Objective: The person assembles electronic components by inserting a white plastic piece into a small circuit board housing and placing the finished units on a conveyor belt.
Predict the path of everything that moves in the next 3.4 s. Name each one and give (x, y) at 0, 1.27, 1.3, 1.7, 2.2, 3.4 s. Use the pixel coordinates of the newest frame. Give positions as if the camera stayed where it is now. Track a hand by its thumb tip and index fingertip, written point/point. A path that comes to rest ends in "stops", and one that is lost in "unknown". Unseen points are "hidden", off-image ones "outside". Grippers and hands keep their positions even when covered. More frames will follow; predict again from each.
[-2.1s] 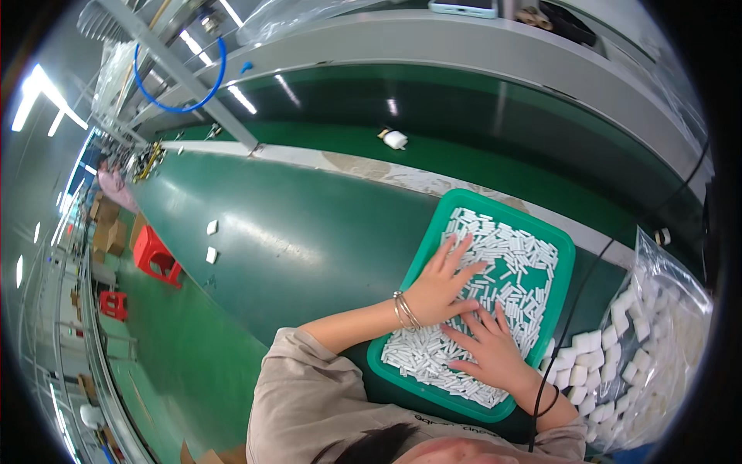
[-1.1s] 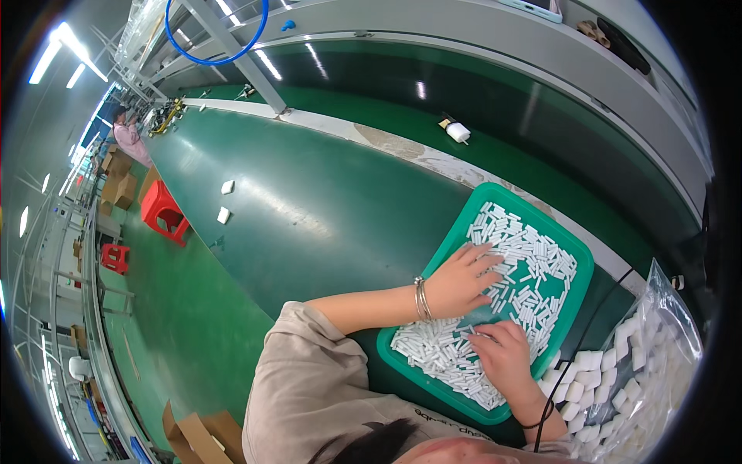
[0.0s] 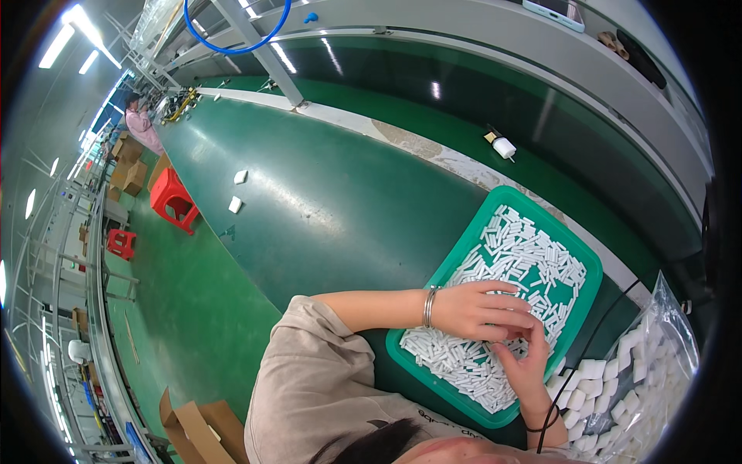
left hand: (499, 328)/(499, 327) (499, 338)/(501, 332) (499, 338)/(501, 332) (498, 338)/(501, 332) (501, 334)/(499, 327) (502, 341)/(512, 340)
right hand: (495, 342)/(518, 311) (500, 343)/(528, 308) (500, 343)/(528, 308) (501, 344)/(517, 334) (506, 340)/(515, 336) (501, 343)/(511, 340)

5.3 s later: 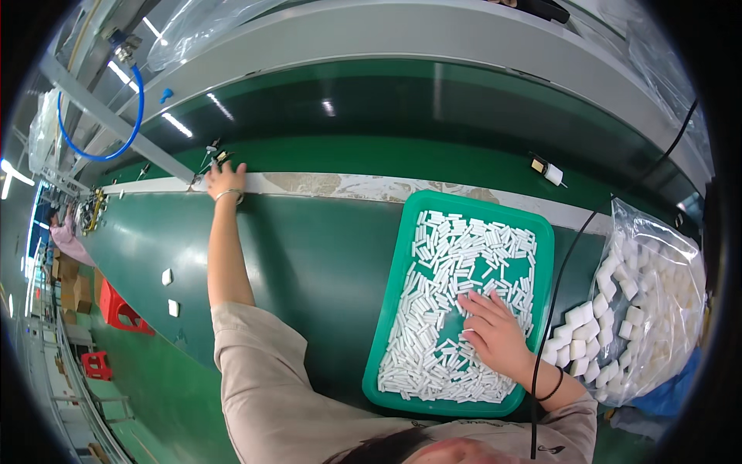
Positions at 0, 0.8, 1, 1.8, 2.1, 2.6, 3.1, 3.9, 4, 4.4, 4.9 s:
small circuit board with grey cap: (221, 158) (285, 145) (411, 238) (504, 334) (494, 350) (509, 349) (514, 346) (512, 319) (525, 324) (520, 332) (508, 326)
white foam block: hidden hidden hidden hidden hidden hidden hidden (556, 331) (556, 329) (540, 326) (512, 322)
small white plastic tube: hidden hidden hidden (495, 301) (481, 309) (482, 314) (483, 317) hidden hidden hidden hidden
left hand: (245, 161)/(229, 158) (292, 141)/(281, 133) (384, 200)/(389, 189) (445, 276)/(449, 262) (458, 291)/(458, 281) (471, 325)/(473, 270) (475, 324)/(475, 273) (439, 291)/(429, 246) (449, 297)/(444, 249) (450, 301)/(445, 272) (454, 305)/(445, 282)
right hand: (467, 330)/(472, 326) (478, 323)/(481, 318) (484, 319)/(485, 313) (501, 304)/(500, 297) (495, 309)/(497, 302) (494, 314)/(501, 311) (489, 326)/(496, 319) (541, 337)/(550, 280) (549, 325)/(556, 285) (511, 316)/(517, 293) (488, 317)/(509, 292)

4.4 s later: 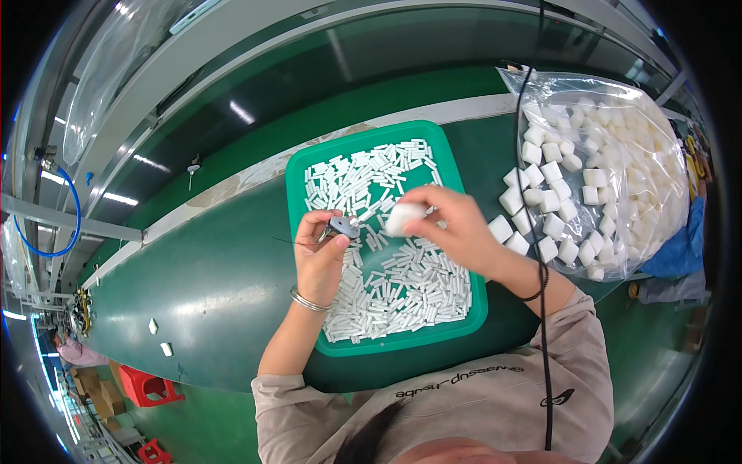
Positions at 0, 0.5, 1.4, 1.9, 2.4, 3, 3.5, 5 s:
small circuit board with grey cap: (337, 227) (337, 228) (347, 243) (287, 131) (308, 109) stops
small circuit board with grey cap: (195, 166) (195, 166) (195, 166) (195, 166) (238, 131) (300, 195) (312, 226) (331, 233)
white foam block: (406, 218) (383, 227) (379, 232) (295, 112) (316, 93) stops
small white plastic tube: hidden hidden hidden hidden hidden (373, 244) (381, 231) hidden
left hand: (346, 236)/(329, 212) (350, 238)/(331, 221) (377, 249)/(359, 230) (283, 122)/(276, 116) (245, 140)/(231, 134) (303, 208)/(297, 189) (334, 226)/(319, 211) (352, 237)/(343, 218)
right hand: (409, 225)/(407, 201) (391, 236)/(403, 205) (386, 245)/(402, 225) (385, 272)/(378, 246) (391, 279)/(388, 263) (385, 245)/(379, 237) (389, 230)/(383, 224) (447, 198)/(438, 168)

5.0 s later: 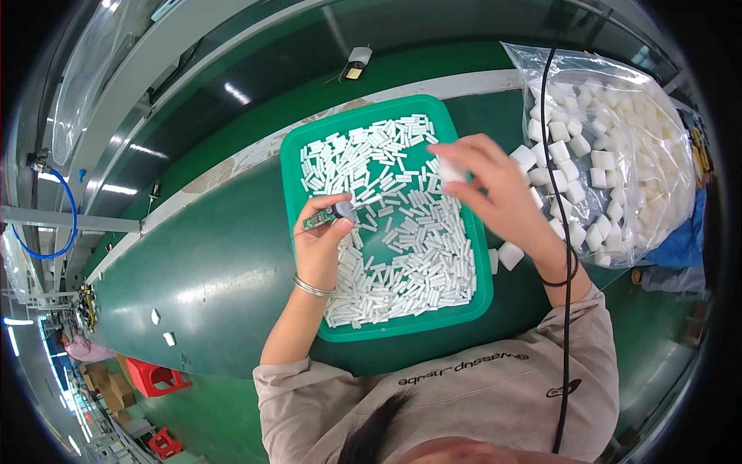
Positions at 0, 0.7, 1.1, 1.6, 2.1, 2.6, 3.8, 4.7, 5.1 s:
small circuit board with grey cap: (328, 216) (329, 211) (351, 223) (352, 227) (347, 225) (257, 139) (332, 66) stops
small circuit board with grey cap: (155, 189) (155, 189) (155, 189) (155, 189) (155, 189) (155, 189) (278, 175) (328, 205) (327, 206)
white foam block: (452, 169) (386, 213) (393, 216) (389, 219) (382, 215) (270, 120) (275, 91) stops
small white plastic tube: hidden hidden hidden hidden hidden hidden (396, 227) (398, 199) (400, 198)
left hand: (353, 218)/(343, 198) (356, 223)/(341, 199) (376, 233)/(358, 212) (381, 239)/(363, 217) (382, 228)/(365, 202) (264, 127)/(261, 124) (273, 173)/(280, 156) (350, 206)/(338, 189) (352, 207)/(337, 189)
right hand: (454, 176)/(443, 145) (393, 224)/(383, 199) (399, 230)/(401, 190) (397, 238)/(414, 202) (402, 223)/(410, 212) (394, 241)/(404, 234) (393, 237)/(389, 225) (411, 198)/(409, 178) (414, 196)/(411, 177)

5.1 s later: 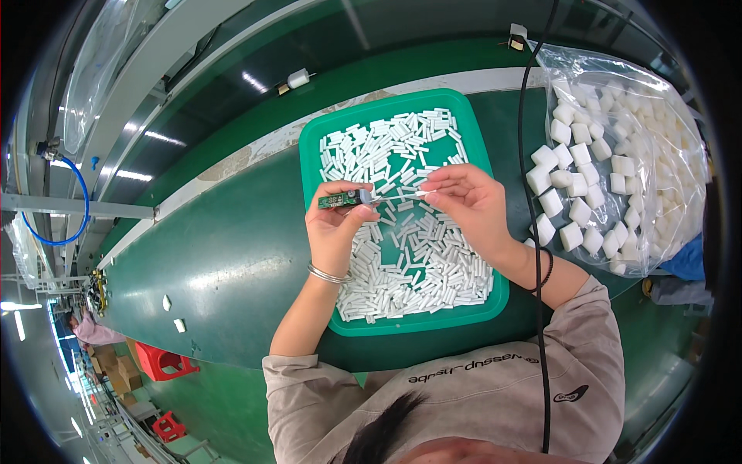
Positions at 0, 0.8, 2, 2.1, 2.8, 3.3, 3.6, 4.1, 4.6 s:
small circuit board with grey cap: (344, 200) (372, 218) (369, 207) (369, 207) (346, 203) (370, 204) (365, 205) (377, 216) (378, 216)
white foam block: hidden hidden (524, 153) (524, 156) (415, 199) (408, 196) (407, 206) stops
small white plastic tube: (419, 194) (407, 212) hidden hidden hidden hidden hidden hidden hidden
left hand: (370, 201)/(355, 182) (400, 225)/(386, 203) (372, 206)/(368, 199) (373, 206)/(369, 198) (359, 205)/(349, 186) (395, 220)/(378, 187) (386, 215)/(373, 191) (403, 229)/(388, 203) (403, 226)/(391, 198)
right hand: (433, 192)/(431, 173) (424, 207)/(421, 188) (525, 154)/(532, 137) (524, 154)/(530, 137) (425, 204)/(421, 179) (420, 210)/(423, 178) (418, 219)/(425, 194) (420, 222)/(437, 202) (418, 204)/(438, 198)

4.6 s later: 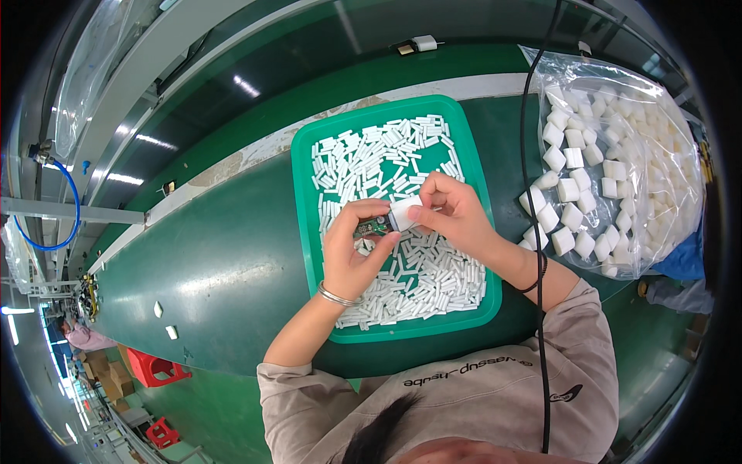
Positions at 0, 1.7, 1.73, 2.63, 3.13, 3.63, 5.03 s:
small circuit board with grey cap: (374, 226) (221, 127) stops
small circuit board with grey cap: (169, 188) hidden hidden (343, 207) (349, 211) (373, 233) (378, 221)
white foam block: (407, 213) (228, 112) stops
small white plastic tube: hidden hidden hidden (411, 203) (416, 188) (409, 212) hidden
left hand: (396, 233)/(385, 206) (196, 156)/(185, 161) (195, 157)/(187, 163) (364, 204)/(348, 181) (372, 212)/(358, 189) (399, 228)/(378, 188) (387, 230)/(373, 206)
right hand: (412, 211)/(432, 205) (414, 268)/(409, 260) (415, 267)/(408, 260) (417, 201)/(417, 193) (429, 191)/(422, 177) (421, 209)/(417, 200) (537, 165)/(549, 158)

